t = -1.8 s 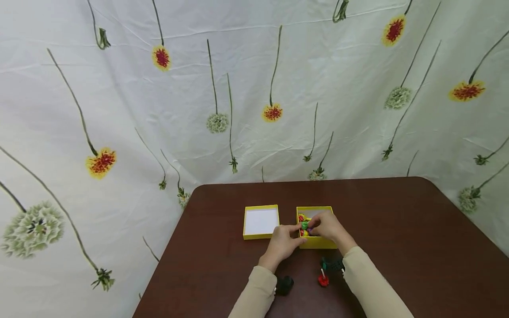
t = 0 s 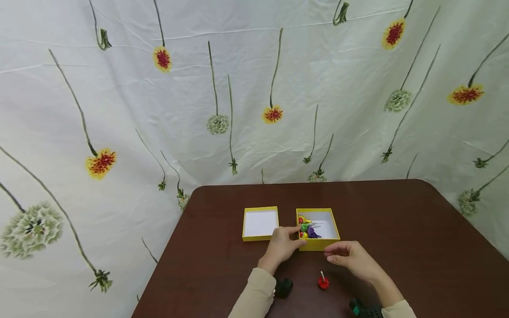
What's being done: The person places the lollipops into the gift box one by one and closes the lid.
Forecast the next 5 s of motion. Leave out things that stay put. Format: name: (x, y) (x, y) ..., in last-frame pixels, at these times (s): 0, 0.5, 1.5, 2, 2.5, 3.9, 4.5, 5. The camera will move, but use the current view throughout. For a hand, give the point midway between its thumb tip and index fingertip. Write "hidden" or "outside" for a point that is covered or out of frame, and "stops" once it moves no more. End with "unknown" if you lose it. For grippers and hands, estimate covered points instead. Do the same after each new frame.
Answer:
red lollipop: (324, 283) (323, 282) (324, 277) (327, 266) (336, 253) (343, 224) (328, 217) (320, 220)
right hand: (314, 253) (311, 278) (310, 279) (313, 267) (322, 251) (330, 222) (317, 215) (309, 219)

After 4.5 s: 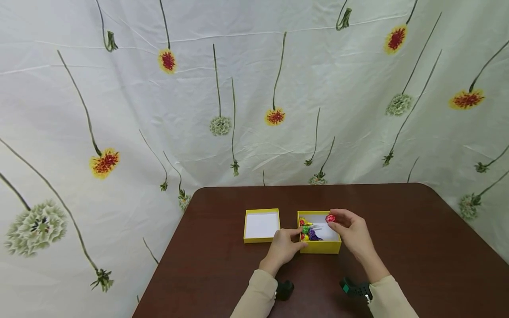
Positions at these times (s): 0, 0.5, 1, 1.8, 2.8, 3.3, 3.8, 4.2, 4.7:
red lollipop: (330, 219) (322, 223) (313, 225) stops
left hand: (295, 235) (295, 235) (295, 234) (296, 234) (295, 233) (296, 234) (296, 234) (291, 231) (252, 221)
right hand: (318, 217) (310, 221) (303, 224) (303, 228) (302, 226) (301, 225) (301, 224) (300, 221) (271, 216)

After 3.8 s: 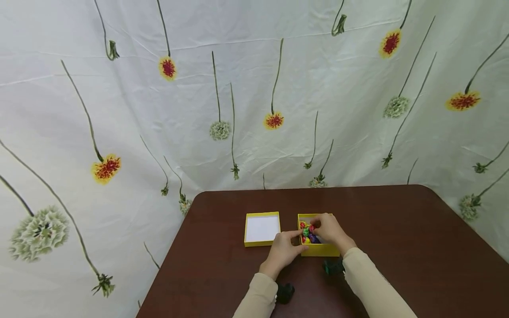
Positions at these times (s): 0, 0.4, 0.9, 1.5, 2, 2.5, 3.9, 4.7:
yellow gift box lid: (262, 229) (262, 229) (262, 229) (263, 228) (262, 228) (262, 229) (305, 204) (319, 224)
left hand: (296, 237) (292, 234) (253, 224) (243, 234) (243, 234) (240, 235) (276, 203) (294, 228)
right hand: (301, 227) (300, 224) (271, 220) (265, 232) (264, 237) (262, 239) (311, 198) (322, 224)

